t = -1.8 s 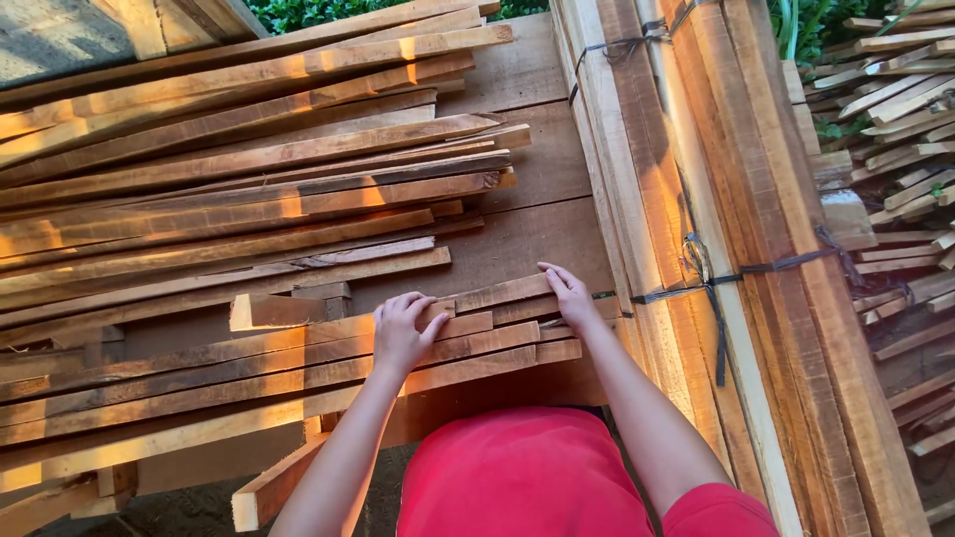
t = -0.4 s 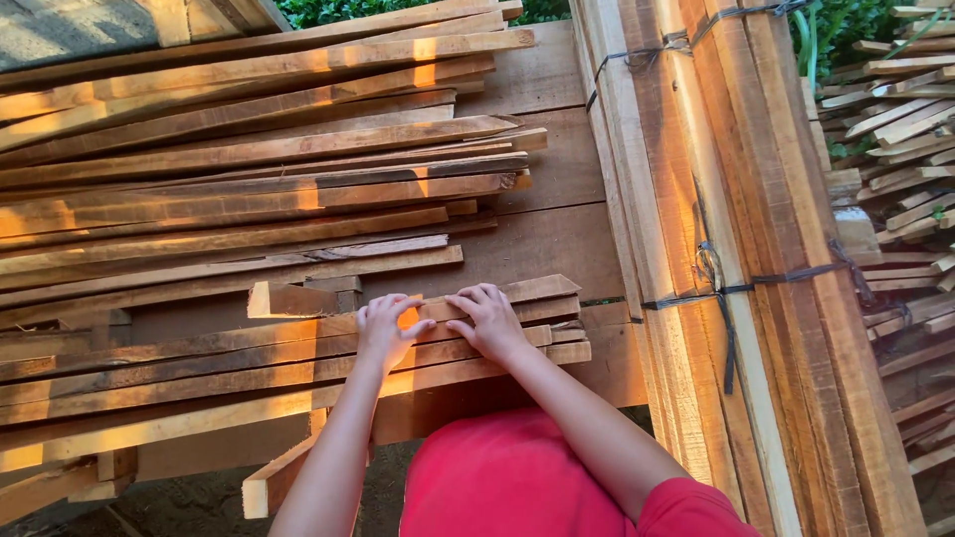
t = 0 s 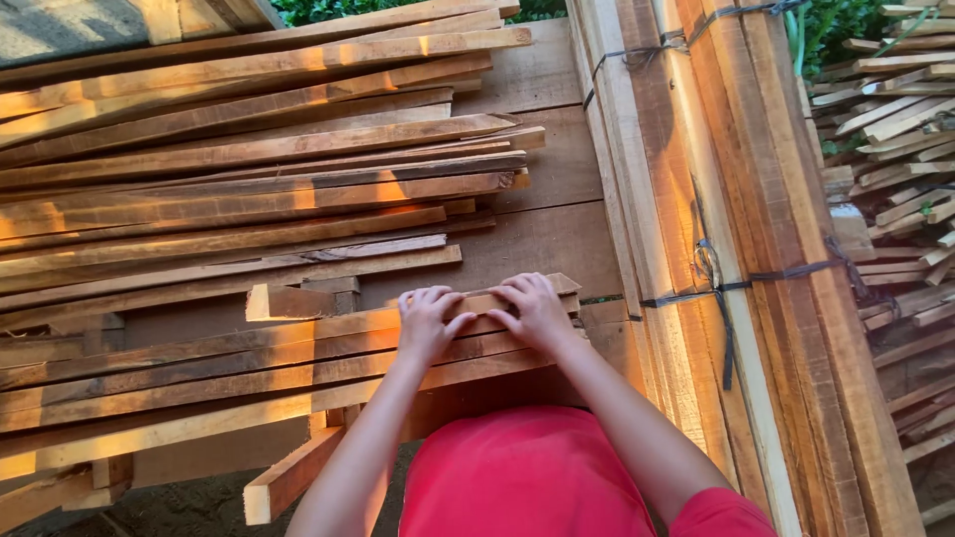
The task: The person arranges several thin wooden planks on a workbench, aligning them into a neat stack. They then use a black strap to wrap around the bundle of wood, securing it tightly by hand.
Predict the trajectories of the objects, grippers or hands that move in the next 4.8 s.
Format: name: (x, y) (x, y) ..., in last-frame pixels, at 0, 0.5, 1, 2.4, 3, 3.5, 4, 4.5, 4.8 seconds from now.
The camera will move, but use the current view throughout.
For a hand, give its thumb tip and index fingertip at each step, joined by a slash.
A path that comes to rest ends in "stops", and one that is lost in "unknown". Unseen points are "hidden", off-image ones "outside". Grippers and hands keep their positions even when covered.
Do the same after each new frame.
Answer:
stack of thin wooden planks: (269, 379) (291, 370) (283, 371) (262, 378) (289, 365) (274, 369) (279, 369) (269, 380) (269, 378)
left hand: (471, 316)/(464, 299) (529, 305)/(520, 288) (514, 301)/(512, 280) (474, 330)/(465, 311) (537, 323)/(529, 302) (497, 312)/(480, 281) (497, 310)/(487, 291) (445, 390)/(431, 342) (443, 387)/(433, 340)
right hand: (490, 313)/(493, 292) (551, 303)/(552, 282) (547, 303)/(560, 274) (487, 327)/(491, 304) (552, 320)/(553, 297) (565, 261)/(547, 262) (558, 275)/(565, 265) (478, 383)/(481, 338) (482, 382)/(475, 336)

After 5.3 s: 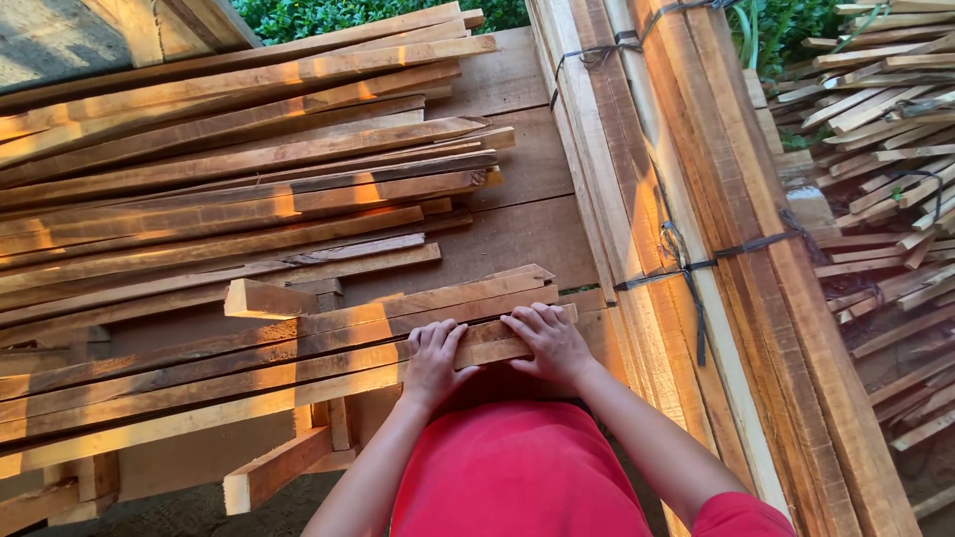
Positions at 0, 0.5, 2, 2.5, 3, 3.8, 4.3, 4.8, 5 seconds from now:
stack of thin wooden planks: (269, 367) (263, 365) (261, 363) (268, 359) (267, 362) (255, 364) (195, 393) (174, 395) (180, 393)
left hand: (477, 371)/(465, 324) (478, 366)/(453, 298) (467, 300)/(460, 289) (487, 296)/(477, 282) (495, 328)/(468, 279) (439, 317)/(414, 281) (335, 357)/(328, 333) (254, 385)/(219, 341) (251, 387)/(219, 342)
right hand: (512, 362)/(505, 317) (587, 268)/(558, 273) (558, 263)/(536, 262) (562, 262)/(547, 256) (556, 268)/(542, 268) (465, 309)/(471, 275) (332, 359)/(339, 316) (313, 363)/(329, 321) (313, 364)/(326, 323)

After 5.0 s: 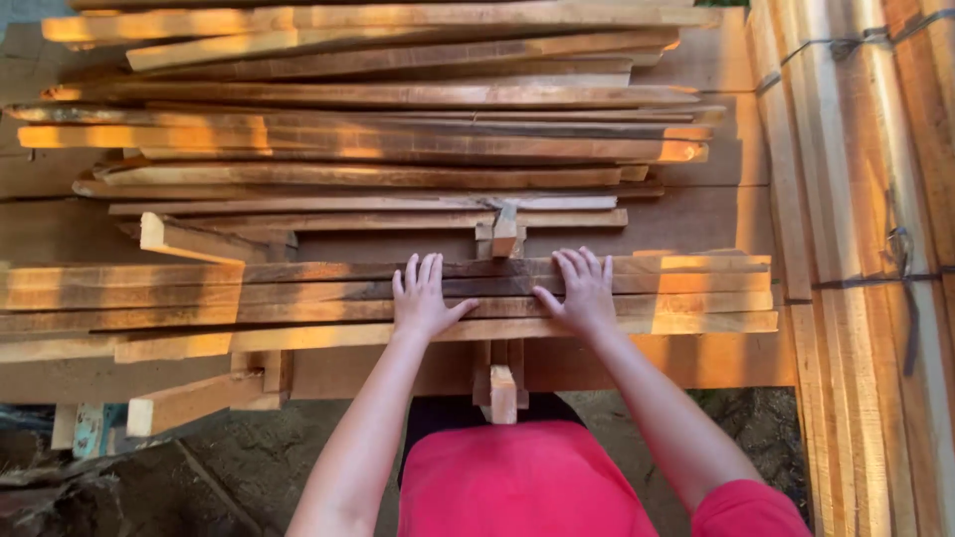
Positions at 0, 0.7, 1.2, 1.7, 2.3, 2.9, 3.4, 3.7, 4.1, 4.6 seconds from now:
stack of thin wooden planks: (395, 301) (374, 283) (366, 291) (365, 291) (355, 290) (351, 291) (347, 288) (347, 281) (327, 290) (327, 291)
left hand: (471, 305)/(438, 258) (359, 291)/(334, 242) (303, 341)/(327, 353) (250, 282)/(285, 312) (247, 275)/(283, 305) (266, 281)/(299, 309) (253, 270)/(280, 301) (253, 268)/(283, 296) (246, 276)/(275, 303) (225, 282)/(261, 310)
right hand: (536, 292)/(554, 254) (357, 258)/(383, 243) (441, 324)/(441, 342) (457, 290)/(455, 301) (407, 283)/(418, 327) (344, 338)/(350, 255) (302, 258)/(359, 267) (311, 270)/(362, 262) (296, 280)/(346, 271) (296, 282)/(339, 261)

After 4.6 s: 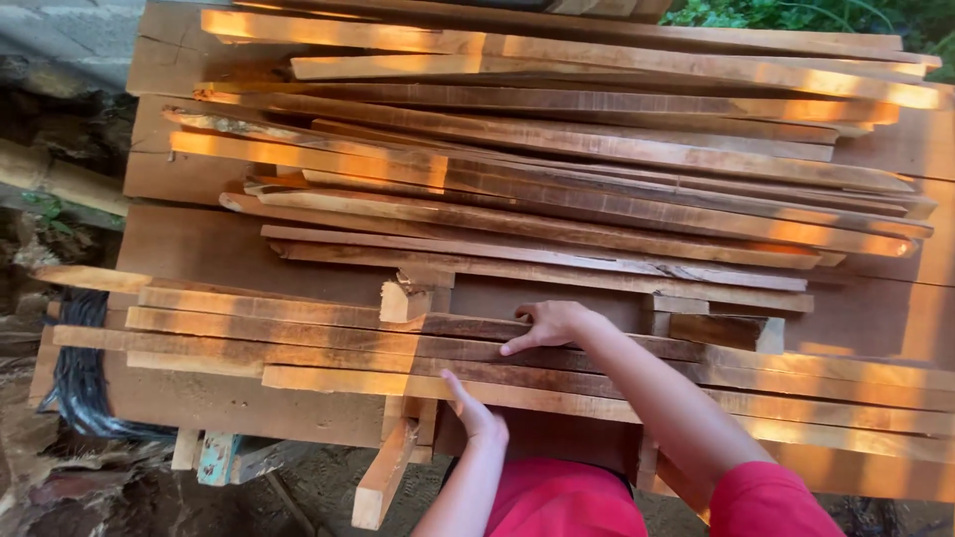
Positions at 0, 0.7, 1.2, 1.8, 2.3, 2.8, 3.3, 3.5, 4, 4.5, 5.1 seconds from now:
stack of thin wooden planks: (525, 365) (531, 364) (552, 374) (552, 379) (552, 382) (548, 373) (544, 372) (535, 372) (544, 375) (538, 372) (548, 370)
left hand: (446, 354)/(449, 371) (440, 366)/(461, 360) (524, 428)/(526, 429) (544, 403)/(570, 361) (553, 396)/(571, 361) (558, 399)/(578, 363) (553, 400)/(576, 361) (561, 395)/(569, 368) (555, 392)/(566, 365) (554, 423)/(566, 350) (528, 388)/(500, 326)
right hand: (502, 355)/(521, 322) (504, 349)/(522, 318) (586, 429)/(562, 443) (657, 408)/(625, 387) (609, 363)/(614, 360) (575, 324)/(595, 336) (502, 320)/(520, 321) (475, 331)/(505, 327) (506, 315)/(520, 307) (562, 393)/(590, 348) (558, 389)/(585, 342)

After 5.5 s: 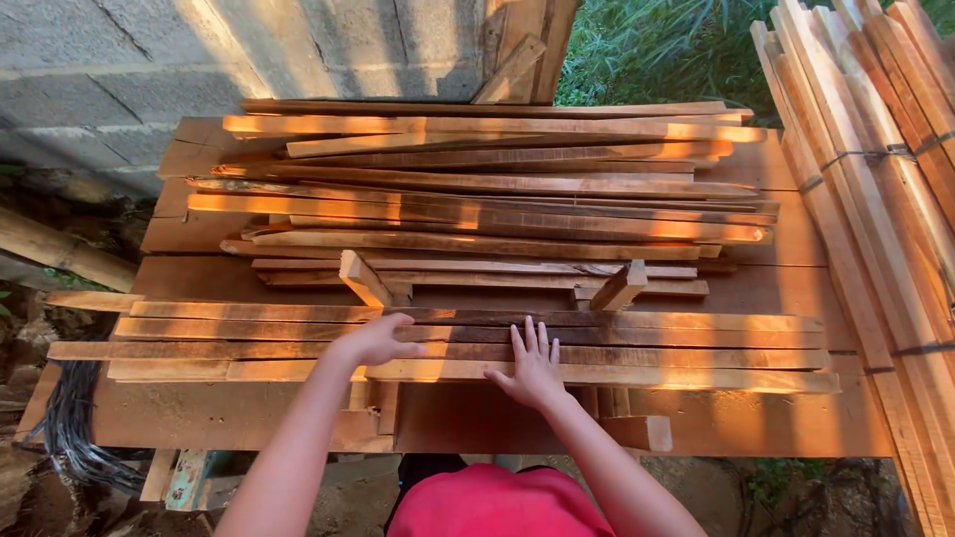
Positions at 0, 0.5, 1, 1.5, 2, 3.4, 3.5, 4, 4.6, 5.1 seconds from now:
stack of thin wooden planks: (477, 348) (478, 346) (454, 341) (479, 347) (476, 342) (311, 320) stops
black strap: hidden hidden hidden hidden hidden hidden hidden (98, 404) (87, 410) (213, 379)
left hand: (423, 355)/(410, 325) (378, 362)/(352, 317) (376, 363)/(344, 318) (376, 361)/(348, 320) (379, 362)/(349, 320) (197, 370)/(183, 335) (186, 370)/(181, 347) (113, 407)/(97, 404) (96, 407)/(99, 404) (188, 439)/(197, 436)
right hand: (487, 374)/(514, 328) (418, 370)/(445, 319) (413, 372)/(440, 317) (414, 372)/(443, 320) (417, 371)/(443, 319) (192, 366)/(200, 315) (186, 364)/(194, 312) (35, 425)/(43, 419) (91, 393)/(108, 390) (145, 324)/(149, 323)

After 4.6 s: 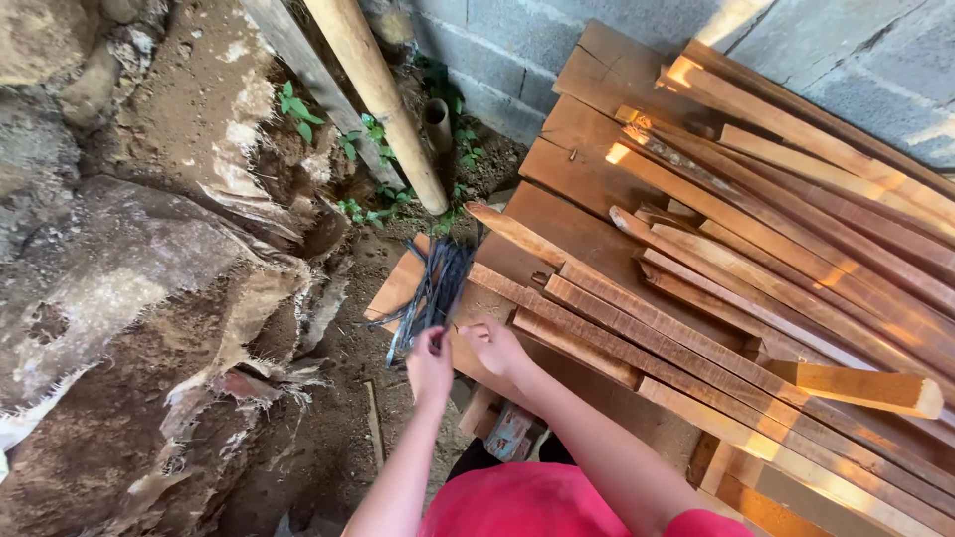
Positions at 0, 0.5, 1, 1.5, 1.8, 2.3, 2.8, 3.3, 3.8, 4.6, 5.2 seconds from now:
black strap: (437, 331) (609, 412) (663, 393) (696, 400) (702, 402) (729, 427) (719, 502) (742, 506) (745, 496) (728, 458) (727, 433)
left hand: (448, 335)/(446, 330) (543, 438)/(541, 433) (593, 423)/(600, 430) (625, 456)/(630, 446) (592, 413)/(611, 407) (593, 401)/(611, 390) (664, 489)/(655, 468) (684, 508)/(683, 492) outside (738, 488)/(737, 499) (725, 395)/(702, 384)
right hand: (465, 331)/(470, 330) (583, 324)/(575, 318) (703, 359)/(695, 349) (681, 342)/(665, 341) (662, 351)/(649, 346) (670, 341)/(671, 352) (702, 421)/(711, 391) (750, 476)/(746, 456) (750, 490)/(741, 468) (701, 495)/(699, 478) (755, 409)/(741, 427)

